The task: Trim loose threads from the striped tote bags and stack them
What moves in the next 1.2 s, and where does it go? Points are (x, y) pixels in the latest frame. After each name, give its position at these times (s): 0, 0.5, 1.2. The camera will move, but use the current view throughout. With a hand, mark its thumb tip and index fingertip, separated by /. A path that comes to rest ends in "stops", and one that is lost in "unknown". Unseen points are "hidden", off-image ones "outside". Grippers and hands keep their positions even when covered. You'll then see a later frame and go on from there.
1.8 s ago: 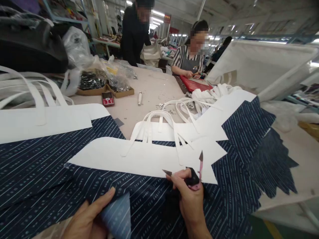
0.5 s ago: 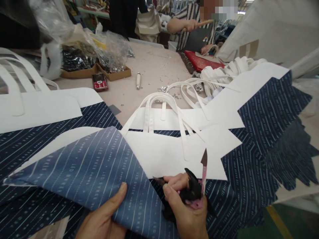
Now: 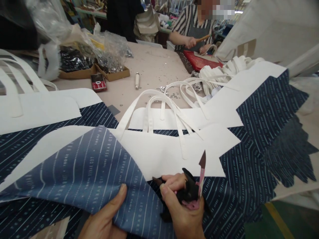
left hand: (138, 191)/(127, 172) (134, 193)/(128, 169) (131, 190)/(126, 170)

